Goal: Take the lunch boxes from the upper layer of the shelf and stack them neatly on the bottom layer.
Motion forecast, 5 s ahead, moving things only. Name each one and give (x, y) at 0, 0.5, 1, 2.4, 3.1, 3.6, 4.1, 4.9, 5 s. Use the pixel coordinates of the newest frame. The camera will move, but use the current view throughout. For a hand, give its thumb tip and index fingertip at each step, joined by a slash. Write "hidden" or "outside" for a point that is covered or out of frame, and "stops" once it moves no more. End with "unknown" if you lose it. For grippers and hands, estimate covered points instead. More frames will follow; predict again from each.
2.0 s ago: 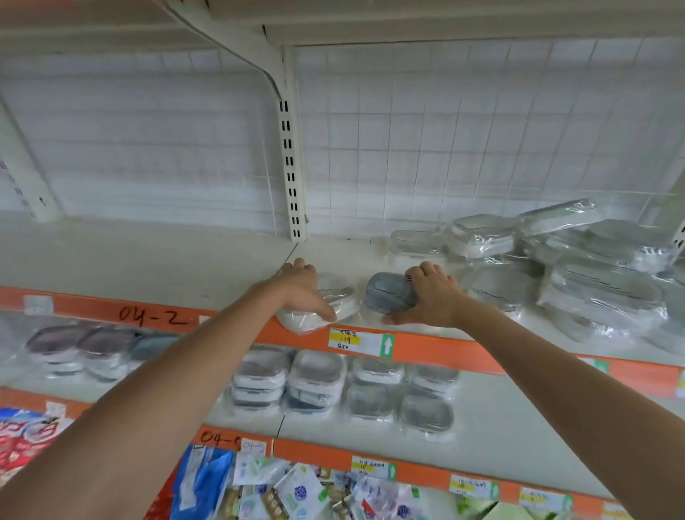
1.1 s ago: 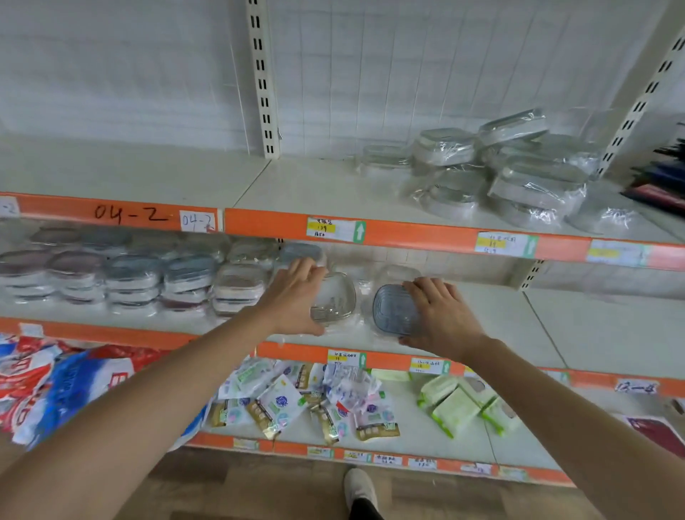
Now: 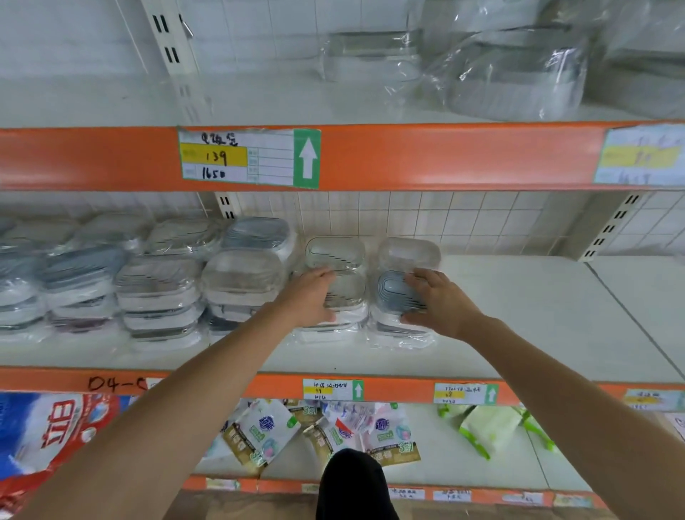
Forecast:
wrapped lunch box with pale green lid: (370, 58) (370, 58) (370, 58) (345, 76) (281, 104) (277, 72) (229, 77) (337, 278) (343, 265)
wrapped lunch box with pale green lid: (514, 73) (514, 73) (514, 73) (504, 53) (419, 80) (412, 59) (465, 53) (425, 293) (429, 278)
left hand: (334, 316)/(334, 267) (335, 309)/(346, 283) (319, 321)/(278, 328) (344, 55)/(325, 38) (295, 91)/(262, 45) (300, 88)/outside (260, 132)/outside (352, 312)/(340, 242) (358, 290)/(347, 229)
right hand: (398, 317)/(403, 271) (395, 326)/(398, 294) (400, 362)/(398, 308) (453, 44)/(481, 49) (409, 92)/(405, 54) (414, 97)/outside (484, 142)/outside (418, 330)/(440, 255) (422, 309)/(446, 247)

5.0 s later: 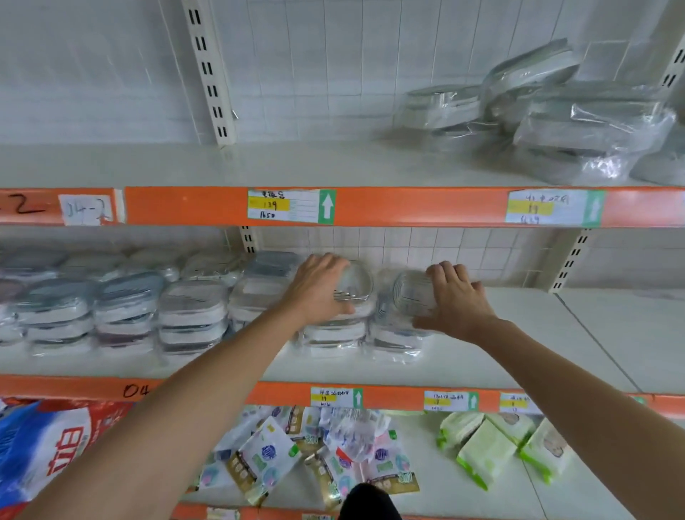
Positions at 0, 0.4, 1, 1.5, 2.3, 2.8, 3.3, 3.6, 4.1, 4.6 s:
wrapped lunch box with pale green lid: (347, 286) (353, 267) (348, 270) (337, 258) stops
wrapped lunch box with pale green lid: (413, 296) (405, 269) (398, 270) (402, 258) stops
wrapped lunch box with pale green lid: (442, 107) (442, 107) (442, 107) (442, 107) (442, 107) (444, 104) (330, 156) (323, 169) (321, 129) (314, 305)
wrapped lunch box with pale green lid: (592, 120) (592, 120) (592, 120) (592, 120) (592, 120) (563, 124) (441, 141) (411, 160) (412, 117) (417, 298)
left hand: (358, 304)/(350, 258) (360, 281)/(351, 247) (348, 278)/(349, 269) (350, 315)/(345, 315) (444, 81)/(426, 97) (445, 115)/(412, 97) (316, 167)/(306, 141) (337, 178)/(315, 138) (316, 177)/(300, 94) (306, 349)/(309, 259)
right hand: (408, 319)/(425, 272) (399, 285)/(414, 250) (390, 284)/(394, 266) (412, 313)/(409, 289) (551, 113)/(556, 81) (518, 137)/(548, 86) (400, 166)/(414, 114) (400, 183)/(404, 126) (403, 163)/(415, 70) (430, 366)/(421, 269)

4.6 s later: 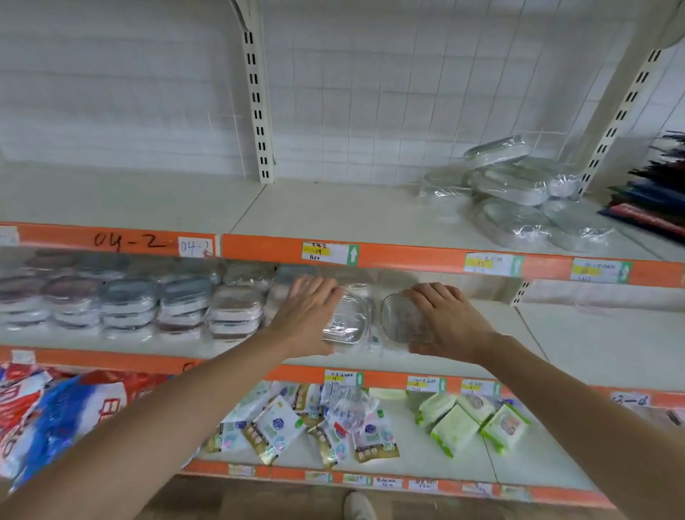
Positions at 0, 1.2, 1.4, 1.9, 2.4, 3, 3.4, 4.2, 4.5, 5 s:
wrapped lunch box with pale green lid: (342, 318) (348, 304) stops
wrapped lunch box with pale green lid: (407, 318) (396, 309) stops
wrapped lunch box with pale green lid: (445, 184) (445, 184) (445, 184) (445, 184) (445, 184) (445, 189) (403, 202) (367, 208) (359, 199) (367, 286)
wrapped lunch box with pale green lid: (514, 223) (514, 223) (514, 223) (514, 223) (514, 223) (504, 219) (462, 221) (429, 212) (414, 218) (435, 287)
left hand: (338, 345)/(341, 289) (356, 316)/(352, 290) (350, 317)/(351, 297) (398, 297)/(391, 300) (446, 224)/(445, 212) (445, 206)/(443, 185) (407, 212)/(399, 193) (372, 227)/(353, 182) (356, 229)/(353, 168) (361, 316)/(365, 248)
right hand: (412, 359)/(410, 299) (392, 315)/(396, 294) (393, 324)/(397, 302) (429, 338)/(430, 317) (496, 242)/(501, 219) (492, 223)/(503, 203) (457, 224)/(465, 211) (428, 233)/(446, 180) (431, 259)/(428, 195) (458, 332)/(446, 267)

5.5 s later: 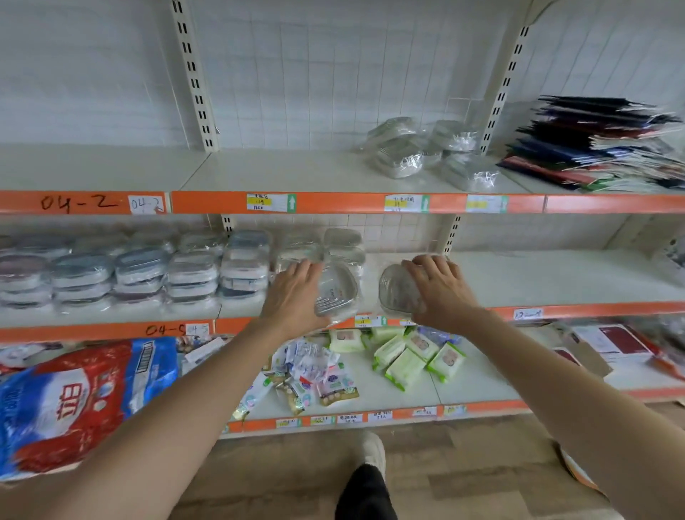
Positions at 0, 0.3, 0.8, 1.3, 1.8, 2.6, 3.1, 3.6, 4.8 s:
wrapped lunch box with pale green lid: (333, 291) (381, 297) (387, 295) (386, 278) (384, 266) stops
wrapped lunch box with pale green lid: (402, 289) (432, 297) (423, 293) (425, 281) (422, 266) stops
left hand: (336, 314)/(324, 257) (381, 315)/(372, 283) (387, 314)/(384, 296) (381, 289)/(389, 272) (381, 279)/(385, 258) (402, 282)/(396, 280) (423, 185)/(415, 185) (419, 174)/(416, 150) (404, 200)/(386, 154)
right hand: (411, 304)/(403, 255) (433, 309)/(436, 273) (426, 301)/(422, 283) (432, 289)/(421, 272) (426, 275)/(419, 259) (435, 288)/(425, 278) (472, 200)/(464, 188) (452, 180)/(472, 164) (473, 209)/(480, 162)

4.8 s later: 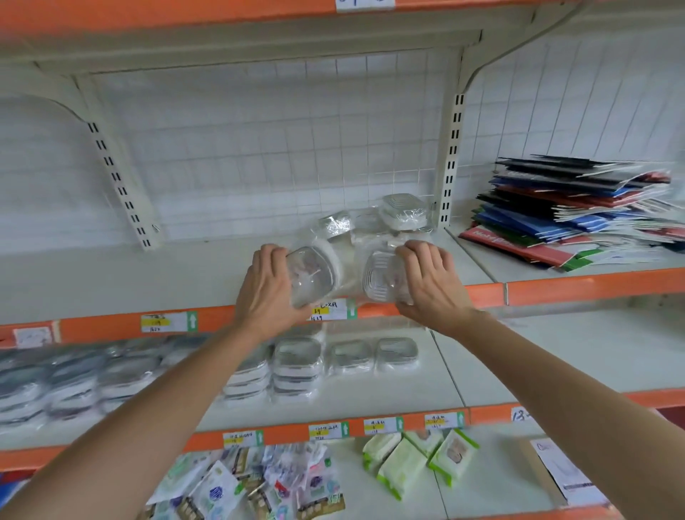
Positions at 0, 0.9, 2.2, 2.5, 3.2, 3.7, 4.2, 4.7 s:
wrapped lunch box with pale green lid: (310, 273) (357, 408) (352, 384) stops
wrapped lunch box with pale green lid: (390, 277) (410, 410) (399, 380) stops
wrapped lunch box with pale green lid: (333, 226) (333, 226) (333, 226) (333, 226) (333, 226) (340, 223) (328, 250) (289, 273)
wrapped lunch box with pale green lid: (404, 211) (404, 211) (404, 211) (404, 211) (404, 211) (401, 210) (389, 227) (367, 271)
left hand: (313, 313)/(285, 262) (348, 424)/(348, 396) (343, 416)/(347, 412) (343, 397)/(346, 395) (331, 267)/(331, 257) (351, 236)/(340, 207) (317, 263)/(344, 231) (315, 290)/(302, 285)
right hand: (404, 315)/(404, 259) (422, 419)/(409, 385) (389, 414)/(388, 397) (388, 403)/(384, 381) (383, 277)/(383, 260) (389, 217)/(399, 203) (384, 241)/(391, 221) (366, 282)/(379, 262)

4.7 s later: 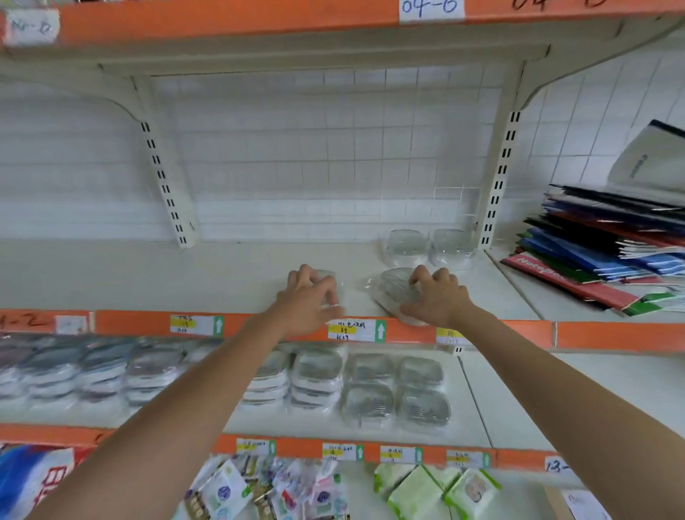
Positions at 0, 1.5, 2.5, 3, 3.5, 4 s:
wrapped lunch box with pale green lid: (319, 288) (375, 419) (376, 359) (371, 365) stops
wrapped lunch box with pale green lid: (399, 293) (432, 436) (422, 364) stops
left hand: (343, 308)/(331, 302) (364, 446)/(367, 397) (375, 370)/(377, 361) (364, 406)/(357, 409) (390, 328)/(382, 331) (417, 271)/(409, 238)
right hand: (398, 305)/(413, 284) (435, 452)/(440, 407) (417, 374)/(418, 359) (405, 417)/(404, 403) (450, 374)/(450, 360) (438, 264)/(445, 241)

